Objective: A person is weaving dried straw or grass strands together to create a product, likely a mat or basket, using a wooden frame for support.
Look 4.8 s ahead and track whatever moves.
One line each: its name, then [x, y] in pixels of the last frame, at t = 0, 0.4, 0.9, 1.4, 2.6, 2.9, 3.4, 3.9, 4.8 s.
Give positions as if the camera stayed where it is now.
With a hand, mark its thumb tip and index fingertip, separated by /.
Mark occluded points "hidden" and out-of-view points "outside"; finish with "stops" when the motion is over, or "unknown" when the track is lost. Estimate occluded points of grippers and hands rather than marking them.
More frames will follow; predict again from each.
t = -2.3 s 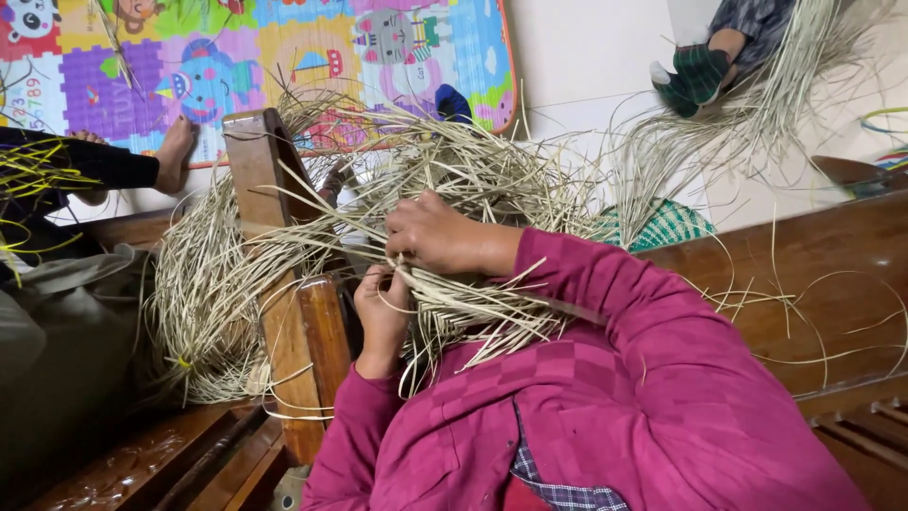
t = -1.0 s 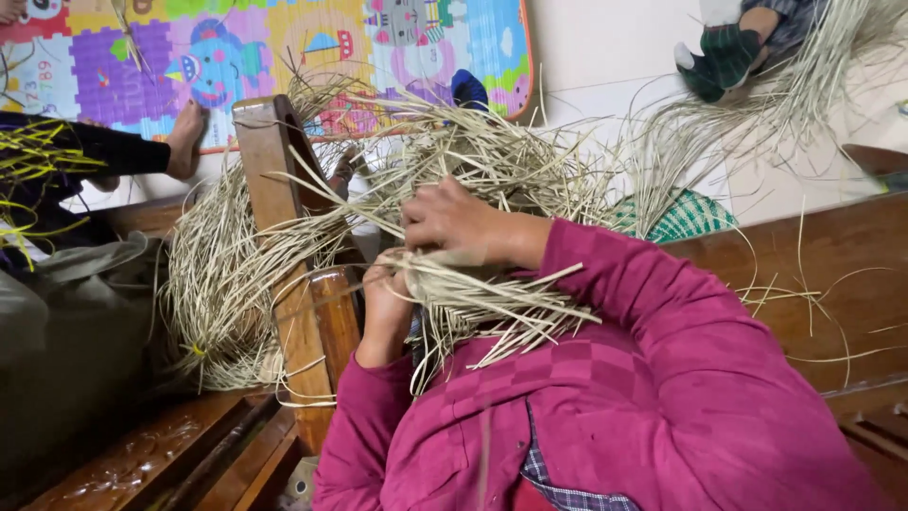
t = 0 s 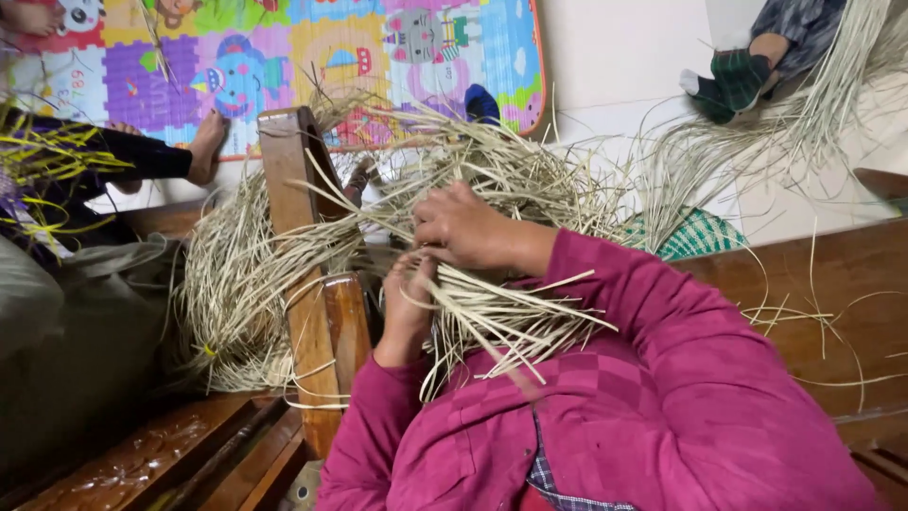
left hand: [438, 253]/[438, 251] [425, 250]/[429, 251] [428, 242]/[431, 250] [434, 240]/[436, 236] [431, 243]/[430, 251] [431, 237]/[433, 242] [433, 245]/[432, 253] [428, 237]/[429, 248] [287, 299]/[304, 277]
right hand: [428, 253]/[426, 248] [430, 247]/[425, 243] [448, 256]/[444, 255] [443, 242]/[445, 232] [431, 244]/[422, 234] [452, 247]/[447, 249] [375, 191]/[361, 178] [452, 295]/[424, 285] [477, 313]/[453, 305]

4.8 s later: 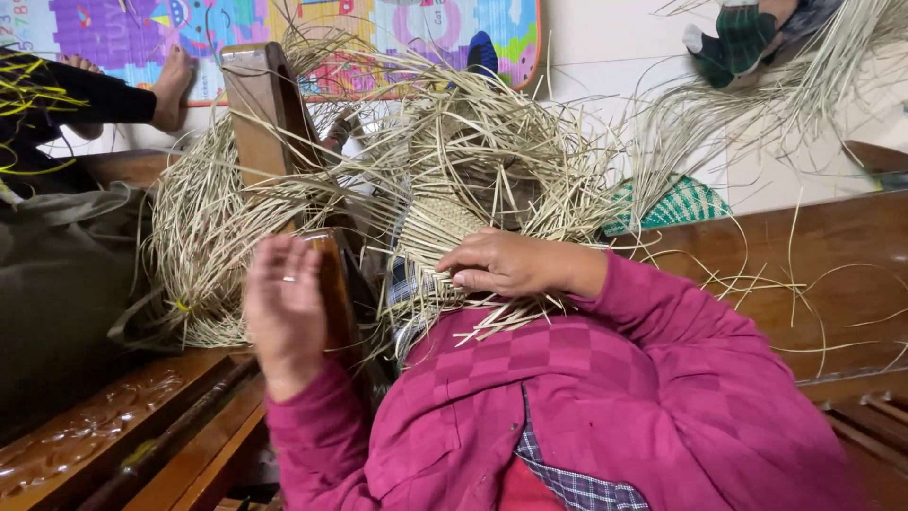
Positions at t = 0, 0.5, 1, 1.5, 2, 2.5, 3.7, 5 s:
partly woven straw basket: [482, 192] [490, 205] [490, 205] [483, 212] [502, 225] [508, 223] [501, 218] [464, 157]
left hand: [256, 257]/[275, 235] [410, 199]/[413, 208] [275, 162]/[296, 162] [117, 170]/[167, 169] [372, 187]/[377, 202] [405, 198]/[400, 197] [398, 259]/[372, 239] [416, 204]/[401, 201]
right hand: [457, 277]/[433, 269] [493, 289]/[471, 283] [549, 290]/[532, 277] [546, 292]/[529, 282] [409, 282]/[397, 278] [402, 206]/[410, 205] [540, 254]/[509, 226] [414, 201]/[413, 195]

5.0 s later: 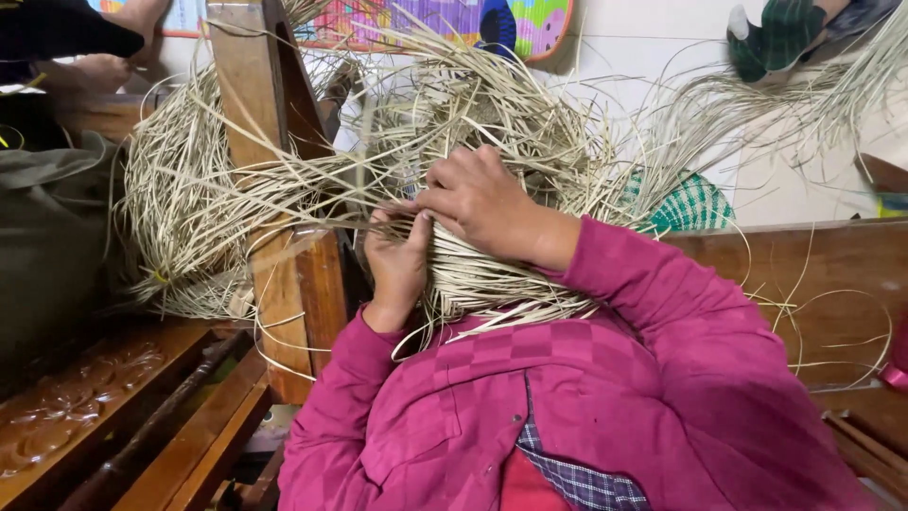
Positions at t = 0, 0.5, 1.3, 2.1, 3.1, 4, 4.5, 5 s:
partly woven straw basket: [490, 177] [484, 174] [500, 217] [469, 207] [467, 213] [467, 210] [468, 216] [477, 201]
left hand: [425, 208]/[409, 203] [428, 210]/[410, 203] [413, 253]/[409, 254] [400, 253]/[407, 254] [402, 257]/[408, 251] [405, 252]/[410, 248] stops
right hand: [425, 211]/[425, 204] [424, 204]/[427, 198] [397, 380]/[389, 363] [435, 219]/[424, 212] [415, 230]/[398, 233] [412, 278]/[410, 267] [369, 263]/[341, 249] [390, 250]/[402, 248]

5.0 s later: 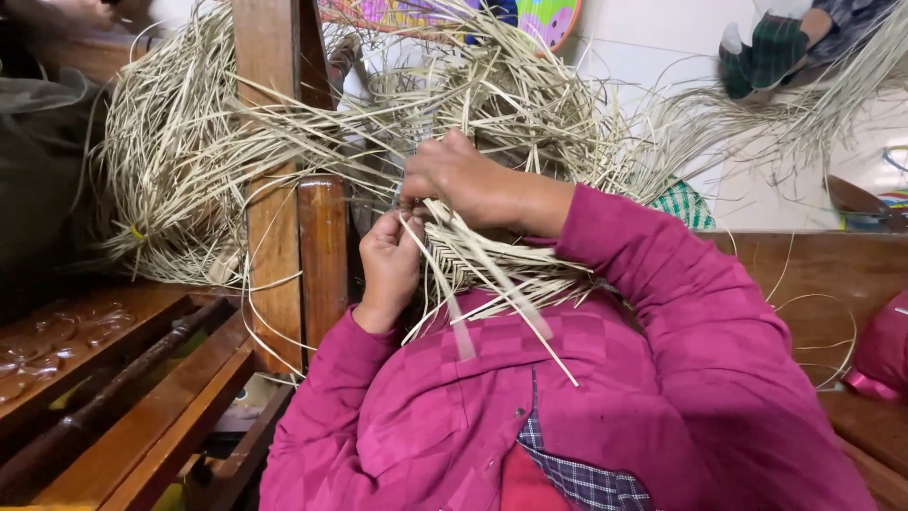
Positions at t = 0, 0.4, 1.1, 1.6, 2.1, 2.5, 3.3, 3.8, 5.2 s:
left hand: [420, 212]/[421, 213] [418, 209]/[419, 215] [419, 210]/[421, 213] [416, 204]/[417, 218] [412, 209]/[413, 204] [415, 196]/[420, 199] [423, 192]/[419, 194] [425, 195]/[421, 195] [434, 172]/[430, 175]
right hand: [406, 207]/[416, 208] [432, 215]/[434, 215] [426, 199]/[423, 198] [427, 205]/[435, 202] [406, 191]/[418, 191] [429, 197]/[436, 194] [418, 186]/[426, 183] [419, 180]/[434, 182] [432, 176]/[437, 171]

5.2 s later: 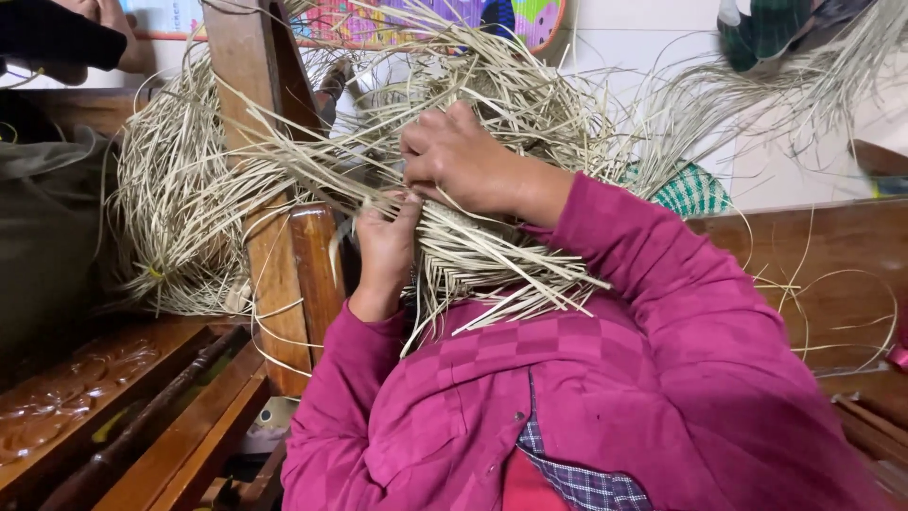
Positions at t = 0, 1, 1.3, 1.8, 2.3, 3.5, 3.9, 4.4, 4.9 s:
left hand: [416, 185]/[413, 188] [414, 198]/[409, 185] [423, 187]/[420, 173] [421, 181]/[418, 168] [421, 171]/[419, 174] [420, 173]/[415, 176] [417, 170]/[415, 176] [419, 175]/[419, 182] [417, 181]/[410, 185]
right hand: [413, 190]/[418, 185] [398, 208]/[412, 184] [442, 189]/[419, 176] [414, 188]/[409, 175] [442, 189]/[437, 187] [451, 182]/[471, 182] [454, 175]/[450, 172] [458, 272]/[469, 268] [415, 226]/[415, 209]

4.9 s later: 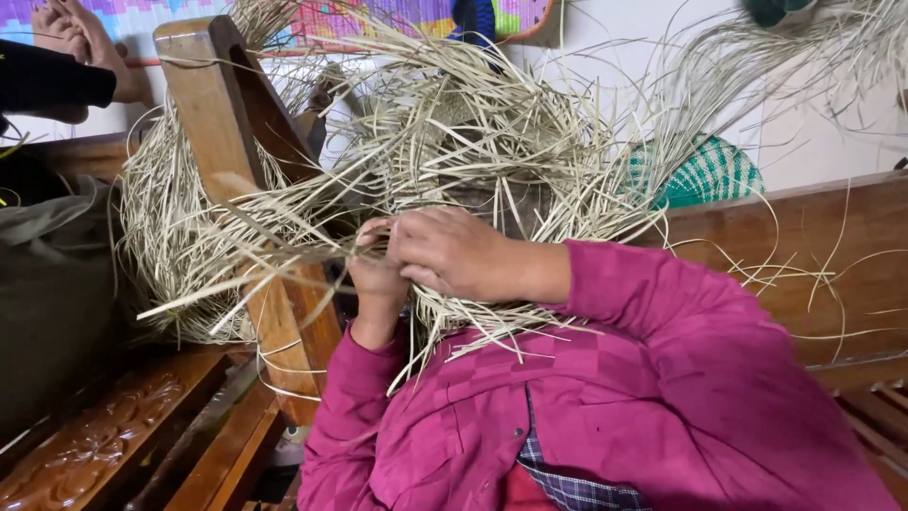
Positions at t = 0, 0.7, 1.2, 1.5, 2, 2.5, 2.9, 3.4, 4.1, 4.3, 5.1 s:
partly woven straw basket: [480, 185] [472, 183] [472, 192] [468, 192] [458, 189] [452, 195] [471, 196] [468, 200] [466, 200] [468, 194] [461, 203]
left hand: [402, 218]/[397, 221] [407, 221]/[405, 224] [408, 221]/[407, 215] [401, 217]/[405, 215] [402, 217]/[392, 213] [410, 213]/[407, 217] [385, 223]/[394, 232] [388, 269]/[389, 272] [391, 270]/[394, 275] [391, 270]/[393, 276] [397, 263]/[407, 266]
right hand: [396, 279]/[396, 260] [508, 272]/[486, 276] [620, 165]/[615, 157] [493, 220]/[477, 208] [396, 219]/[399, 212] [390, 252]/[373, 243] [385, 365]/[366, 354] [382, 370]/[387, 367] [395, 367]/[399, 369] [380, 358]/[347, 368] [399, 245]/[391, 234]

